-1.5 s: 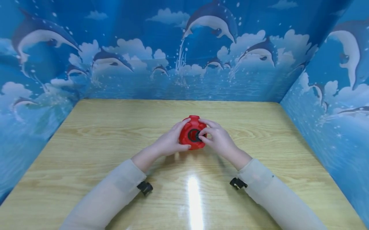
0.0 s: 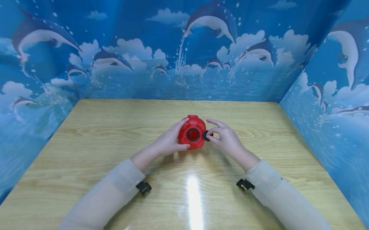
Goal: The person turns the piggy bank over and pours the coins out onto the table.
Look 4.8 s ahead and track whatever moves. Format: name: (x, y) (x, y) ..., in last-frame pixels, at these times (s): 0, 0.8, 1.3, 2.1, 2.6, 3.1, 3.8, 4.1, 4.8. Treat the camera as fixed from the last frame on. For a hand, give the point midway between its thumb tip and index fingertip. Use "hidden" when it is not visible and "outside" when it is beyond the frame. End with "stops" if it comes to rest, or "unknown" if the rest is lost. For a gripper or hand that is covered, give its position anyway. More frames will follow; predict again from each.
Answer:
black round plug: (207, 135) (212, 136) (215, 136) (219, 135) (221, 135) (224, 133) (228, 131) (231, 130) (232, 130)
right hand: (206, 138) (212, 137) (214, 137) (218, 136) (221, 136) (224, 134) (229, 131) (231, 130) (232, 131)

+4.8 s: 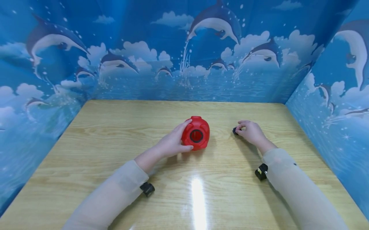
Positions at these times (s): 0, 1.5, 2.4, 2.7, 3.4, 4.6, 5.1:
left hand: (192, 134) (192, 133) (192, 133) (192, 133) (193, 133) (188, 125) (191, 130)
right hand: (236, 132) (236, 132) (234, 133) (225, 133) (210, 130) (205, 131) (205, 132)

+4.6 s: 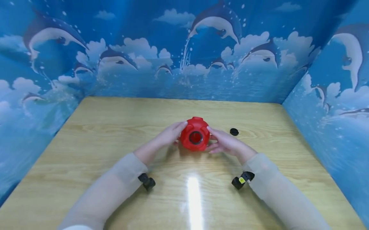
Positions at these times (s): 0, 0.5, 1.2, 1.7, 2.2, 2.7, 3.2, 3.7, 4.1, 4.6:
red piggy bank: (195, 134) (196, 134) (198, 135) (197, 135) (195, 132) (197, 131) (198, 128) stops
left hand: (187, 123) (191, 128) (193, 128) (193, 129) (189, 131) (191, 127) (192, 125) stops

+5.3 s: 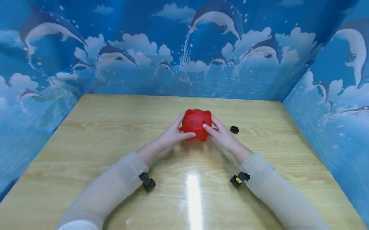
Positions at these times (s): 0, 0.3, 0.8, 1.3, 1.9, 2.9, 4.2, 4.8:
red piggy bank: (197, 125) (197, 125) (198, 124) (200, 117) (202, 109) (196, 120) stops
left hand: (192, 121) (193, 120) (193, 119) (195, 117) (196, 112) (192, 115) stops
right hand: (204, 119) (203, 118) (203, 116) (205, 114) (208, 109) (201, 113) stops

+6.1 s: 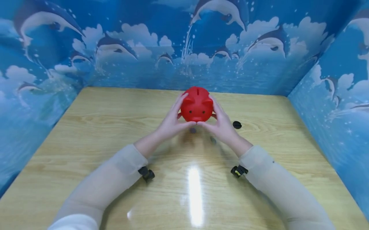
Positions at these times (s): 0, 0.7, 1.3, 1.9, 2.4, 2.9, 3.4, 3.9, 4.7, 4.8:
red piggy bank: (197, 105) (196, 111) (197, 110) (197, 112) (197, 111) (198, 112) (198, 113) (200, 107) stops

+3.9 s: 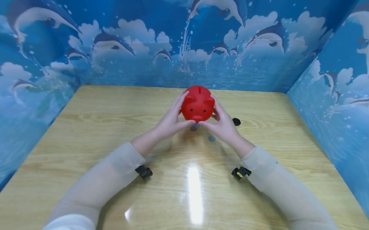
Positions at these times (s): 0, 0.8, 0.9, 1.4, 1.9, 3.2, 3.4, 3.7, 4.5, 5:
red piggy bank: (198, 103) (195, 105) (195, 105) (196, 109) (196, 110) (196, 109) (197, 104) (195, 112) (196, 102) (195, 104)

